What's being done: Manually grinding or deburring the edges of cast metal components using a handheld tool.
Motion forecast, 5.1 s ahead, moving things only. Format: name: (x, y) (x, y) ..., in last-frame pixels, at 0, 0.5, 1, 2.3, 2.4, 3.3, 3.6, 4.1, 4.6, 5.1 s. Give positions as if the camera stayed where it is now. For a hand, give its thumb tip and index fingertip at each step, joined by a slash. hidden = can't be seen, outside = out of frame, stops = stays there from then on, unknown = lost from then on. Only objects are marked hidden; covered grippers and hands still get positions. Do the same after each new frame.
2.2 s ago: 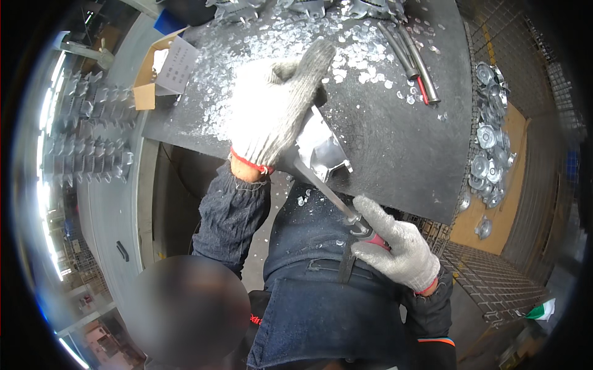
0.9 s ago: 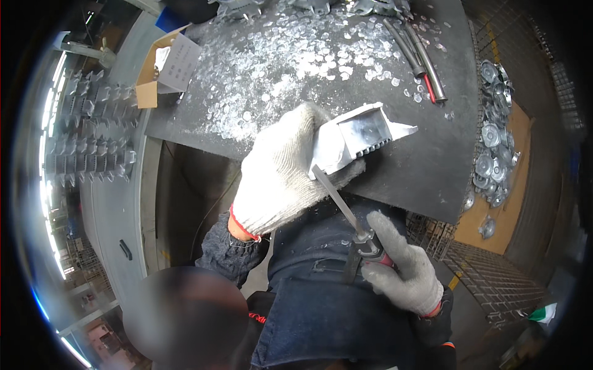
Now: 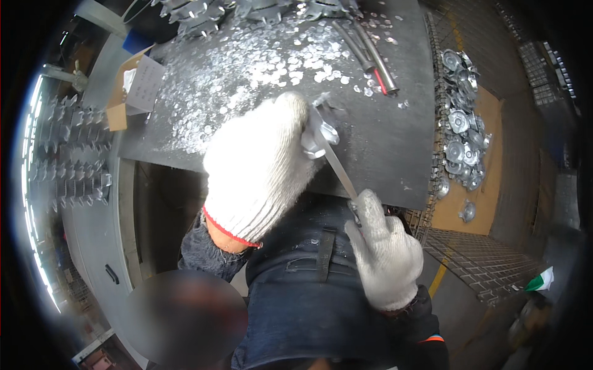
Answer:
red-handled metal file: (347, 185) (359, 174) (354, 189) (344, 212) (340, 218) (330, 237) (340, 232) (360, 206) (350, 172) (337, 180)
round cast metal housing: (317, 131) (327, 127) (330, 125) (315, 163) (315, 165) (329, 177) (314, 152) (300, 134) (301, 135) (306, 139)
left hand: (328, 144)/(300, 118) (324, 134)/(310, 105) (329, 132)/(309, 113) (308, 187)/(316, 143) (315, 194)/(318, 148) (319, 203)/(322, 156) (301, 176)/(317, 110) (285, 90)/(289, 70) (300, 87)/(291, 67) (302, 101)/(297, 69)
right hand: (354, 238)/(359, 197) (367, 221)/(372, 182) (356, 220)/(350, 178) (345, 262)/(356, 204) (345, 274)/(356, 210) (337, 292)/(347, 230) (344, 291)/(357, 231) (356, 257)/(374, 201) (353, 220)/(364, 169) (347, 230)/(351, 173)

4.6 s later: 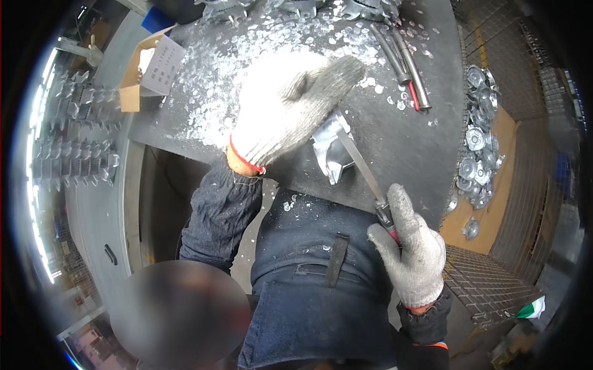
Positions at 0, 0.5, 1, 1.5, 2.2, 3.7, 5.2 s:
red-handled metal file: (374, 187) (359, 192) (356, 204) (384, 240) (357, 240) (384, 199) (382, 214)
round cast metal housing: (331, 144) (334, 148) (334, 144) (343, 161) (359, 162) (360, 155) (344, 163)
left hand: (337, 93)/(329, 70) (335, 108)/(333, 72) (350, 74)/(341, 91) (314, 160)/(361, 123) (351, 188)/(336, 153) (352, 165)/(336, 141) (336, 197)/(352, 131)
right hand: (370, 234)/(390, 186) (362, 243)/(375, 188) (359, 257)/(368, 196) (375, 290)/(388, 238) (355, 291)/(367, 232) (377, 243)/(397, 205) (370, 256)/(402, 211)

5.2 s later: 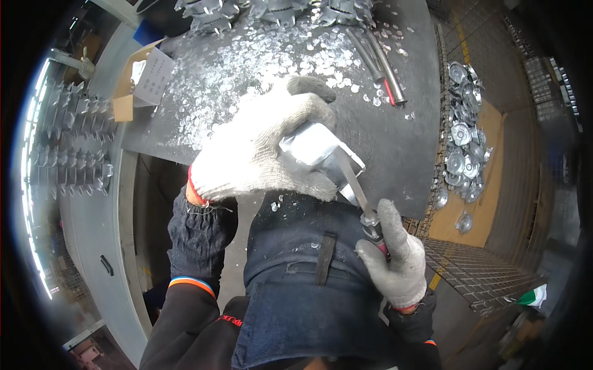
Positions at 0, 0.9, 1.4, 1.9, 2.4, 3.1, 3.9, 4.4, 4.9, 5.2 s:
red-handled metal file: (363, 203) (350, 223) (333, 224) (346, 212) (323, 171) (316, 188) (353, 219) (334, 216) (343, 212) (363, 192)
round cast metal housing: (321, 155) (323, 166) (328, 168) (289, 140) (283, 135) (290, 141) (310, 120) (324, 137) (332, 137) (342, 135)
left hand: (317, 189)/(326, 125) (323, 195)/(329, 132) (325, 190)/(338, 131) (275, 74)/(294, 75) (263, 77)/(277, 72) (264, 102)/(249, 78) (309, 155)/(290, 112) (322, 167)/(294, 126) (322, 166)/(304, 126) (330, 159)/(330, 123)
right hand: (356, 246)/(381, 197) (349, 272)/(357, 209) (335, 278)/(348, 216) (342, 258)/(360, 204) (338, 221)/(345, 171) (326, 238)/(324, 179) (355, 271)/(363, 212) (342, 265)/(342, 202) (334, 252)/(354, 201) (353, 228)/(371, 191)

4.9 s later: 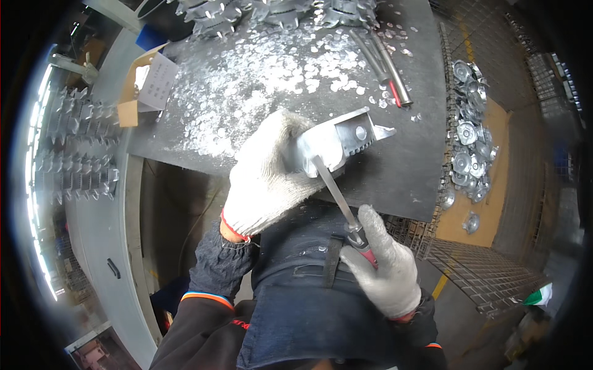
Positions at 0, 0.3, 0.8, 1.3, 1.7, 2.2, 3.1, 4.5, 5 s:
red-handled metal file: (349, 216) (369, 195) (369, 185) (366, 203) (365, 200) (426, 176) (404, 170) (379, 216) (385, 201)
round cast metal housing: (337, 142) (347, 139) (345, 135) (336, 141) (331, 140) (325, 186) (42, 163) hidden hidden
round cast metal housing: hidden hidden hidden hidden hidden hidden hidden (333, 161) (342, 171)
left hand: (328, 171)/(309, 131) (335, 163)/(335, 128) (342, 149)/(325, 131) (334, 151)/(315, 131) (324, 153)/(314, 135) (316, 211)/(308, 172) (46, 117)/(47, 102) (318, 211)/(310, 180) (330, 213)/(313, 139)
right hand: (340, 255)/(360, 205) (360, 232)/(377, 195) (370, 235)/(386, 192) (391, 240)/(356, 199) (385, 232)/(357, 194) (434, 199)/(413, 183) (410, 176)/(405, 156) (379, 265)/(389, 216) (396, 248)/(398, 202)

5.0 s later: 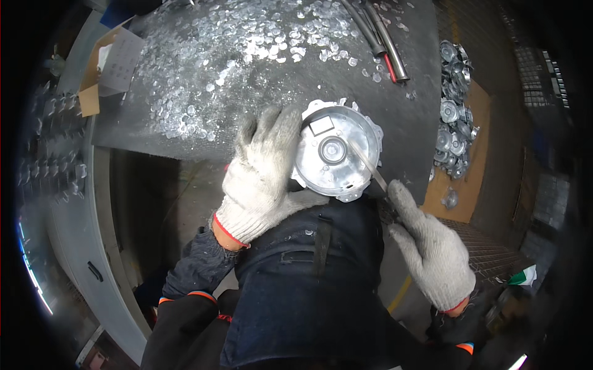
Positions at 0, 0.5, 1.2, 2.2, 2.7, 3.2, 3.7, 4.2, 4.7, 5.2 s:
red-handled metal file: (382, 183) (387, 190) (380, 184) (387, 192) (388, 190) (382, 181) (367, 155) (365, 154) (363, 153) (362, 139)
round cast metal housing: (334, 150) (337, 145) (339, 149) (347, 157) (347, 156) (330, 145) (318, 133) stops
left hand: (319, 196)/(303, 113) (335, 196)/(297, 120) (345, 196)/(302, 114) (332, 204)/(310, 123) (320, 198)/(327, 149) (312, 194)/(298, 149) (278, 134)/(294, 88) (281, 130)/(292, 88) stops
right hand: (393, 234)/(395, 185) (396, 240)/(402, 190) (385, 232)/(393, 179) (384, 239)/(405, 191) (387, 237)/(406, 190) (393, 232)/(397, 181) (386, 205)/(381, 152) (380, 202)/(378, 151) (376, 202)/(376, 150) (376, 191)/(378, 137)

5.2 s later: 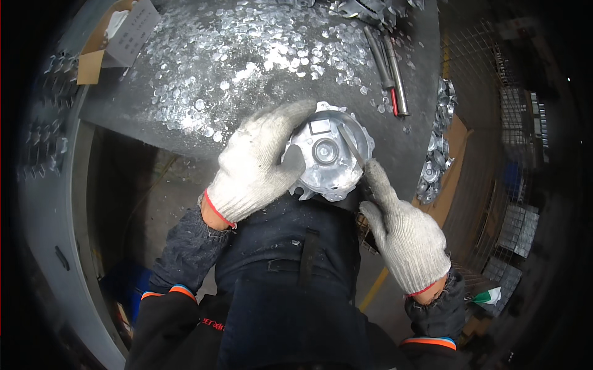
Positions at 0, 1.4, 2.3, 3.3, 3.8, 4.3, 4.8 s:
red-handled metal file: (361, 165) (339, 189) (325, 186) (338, 192) (326, 191) stops
left hand: (289, 147)/(307, 107) (319, 113)/(332, 93) (313, 113)/(331, 95) (309, 198)/(301, 125) (310, 203)/(300, 127) (312, 198)/(296, 121) (313, 199)/(295, 121)
right hand: (369, 212)/(376, 164) (366, 233)/(348, 189) (354, 229)/(336, 192) (354, 243)/(347, 199) (344, 243)/(335, 202) (340, 238)/(332, 198) (336, 240)/(331, 199)

